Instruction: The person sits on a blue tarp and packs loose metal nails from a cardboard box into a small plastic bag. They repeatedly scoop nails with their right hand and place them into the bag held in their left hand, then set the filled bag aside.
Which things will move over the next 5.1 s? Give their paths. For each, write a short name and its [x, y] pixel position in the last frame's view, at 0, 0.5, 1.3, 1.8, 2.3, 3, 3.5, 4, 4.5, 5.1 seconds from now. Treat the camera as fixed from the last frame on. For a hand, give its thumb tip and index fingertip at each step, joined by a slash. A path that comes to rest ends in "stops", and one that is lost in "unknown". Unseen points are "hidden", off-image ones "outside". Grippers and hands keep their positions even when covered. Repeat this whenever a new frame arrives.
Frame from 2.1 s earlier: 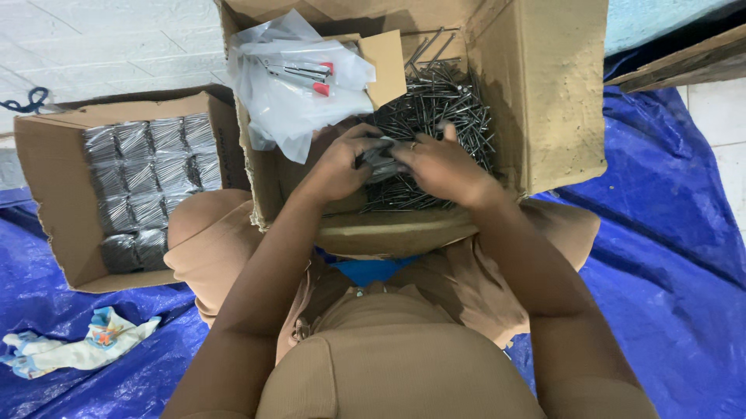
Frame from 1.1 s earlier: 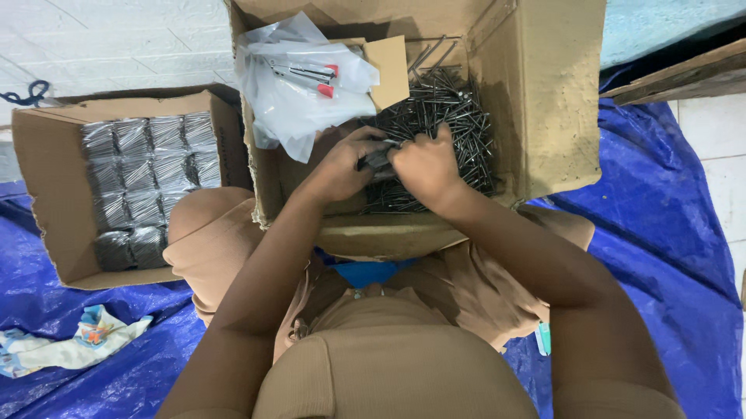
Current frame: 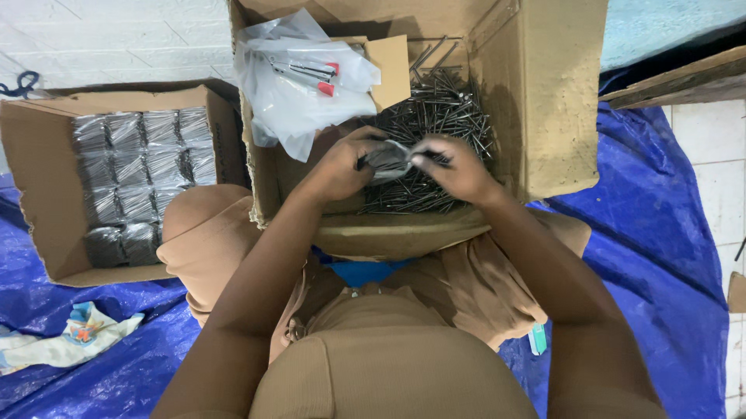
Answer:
right hand: [412, 161]/[407, 157] [433, 192]/[428, 185] [400, 149]/[410, 136] [387, 171]/[386, 174] [412, 190]/[406, 186] [428, 195]/[418, 190] [418, 201]/[410, 191] [412, 164]/[412, 134] [400, 170]/[396, 166] [396, 169]/[388, 170]

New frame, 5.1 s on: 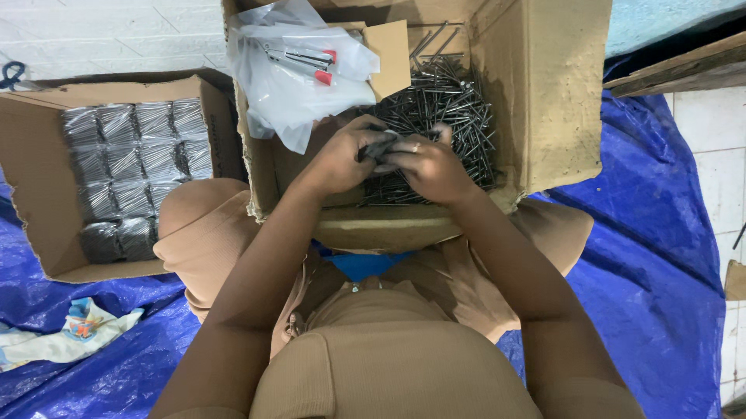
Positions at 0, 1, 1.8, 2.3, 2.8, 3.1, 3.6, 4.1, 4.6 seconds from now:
right hand: [398, 161]/[389, 162] [402, 194]/[395, 178] [395, 162]/[387, 156] [388, 167]/[387, 173] [417, 185]/[408, 181] [413, 180]/[410, 183] [419, 183]/[417, 175] [425, 164]/[418, 158] [401, 155]/[394, 151]

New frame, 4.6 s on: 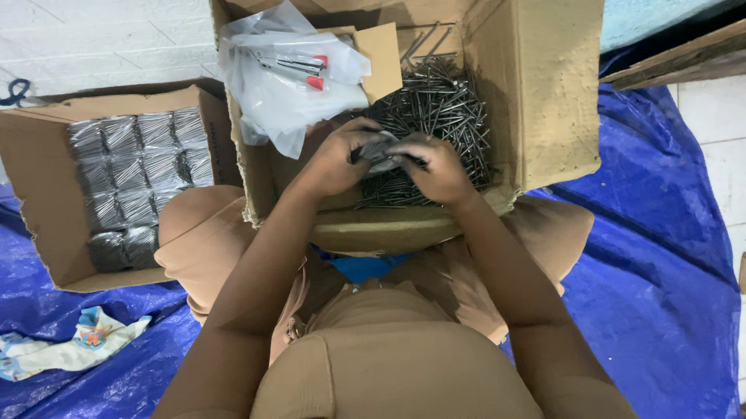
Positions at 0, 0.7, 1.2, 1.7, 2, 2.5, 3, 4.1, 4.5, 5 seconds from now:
right hand: [394, 156]/[387, 152] [400, 161]/[396, 154] [419, 173]/[419, 159] [439, 190]/[433, 185] [420, 164]/[418, 155] [387, 150]/[386, 150] [381, 165]/[382, 171] [422, 187]/[411, 172] [424, 186]/[415, 184] [412, 186]/[405, 166]

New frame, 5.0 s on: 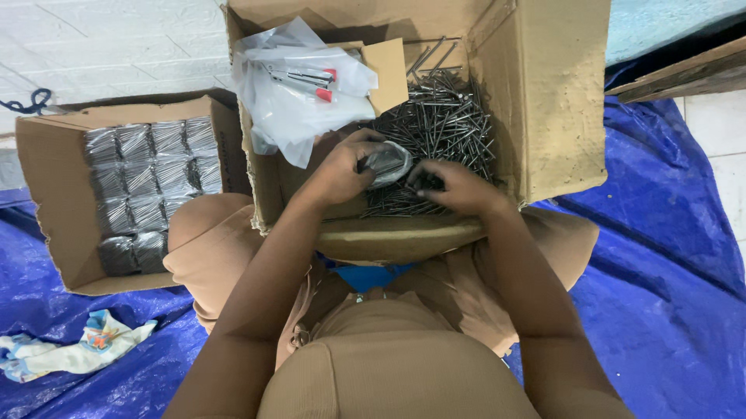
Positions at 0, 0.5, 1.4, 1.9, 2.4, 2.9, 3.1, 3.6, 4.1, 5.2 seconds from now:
right hand: [417, 197]/[410, 177] [424, 192]/[413, 187] [409, 168]/[410, 152] [400, 172]/[395, 173] [417, 187]/[413, 189] [422, 187]/[415, 189] [417, 207]/[400, 195] [398, 166]/[394, 158] [400, 168]/[397, 170] [416, 194]/[415, 197]

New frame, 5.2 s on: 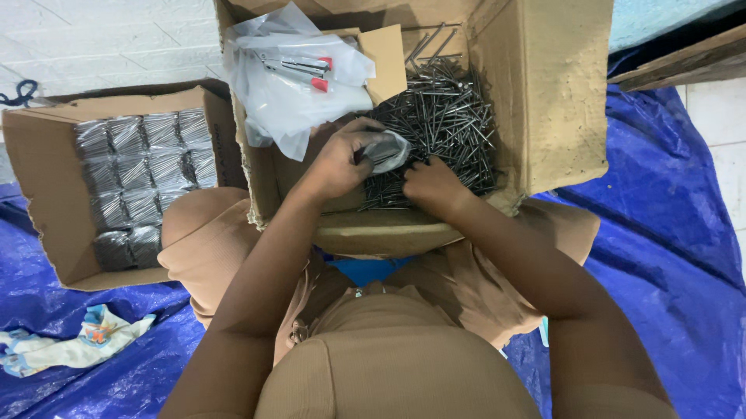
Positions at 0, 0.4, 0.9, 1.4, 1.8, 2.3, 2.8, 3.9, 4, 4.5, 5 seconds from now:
right hand: [414, 187]/[413, 190] [404, 187]/[402, 176] [409, 152]/[403, 146] [410, 158]/[398, 148] [398, 168]/[396, 157] [426, 193]/[420, 177] [424, 180]/[414, 166] [386, 170]/[381, 169] [395, 170]/[387, 165] [422, 190]/[412, 190] [404, 201]/[395, 192]

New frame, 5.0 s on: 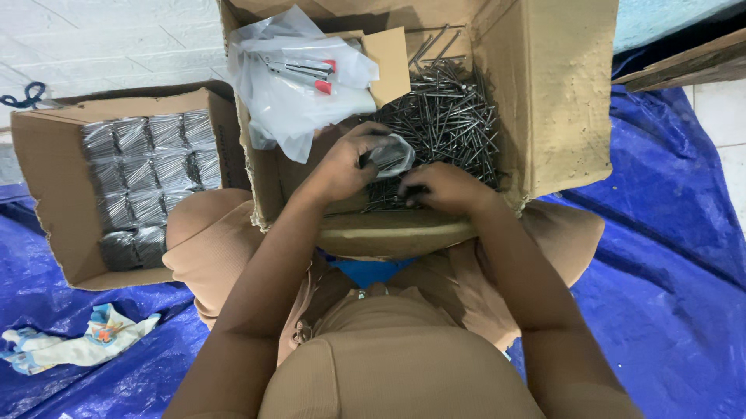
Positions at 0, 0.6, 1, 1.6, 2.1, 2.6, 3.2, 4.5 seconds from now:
right hand: [407, 203]/[398, 194] [404, 161]/[403, 150] [394, 168]/[394, 173] [415, 204]/[407, 200] [413, 195]/[410, 197] [414, 156]/[421, 129] [396, 169]/[393, 173] [411, 189]/[407, 169]

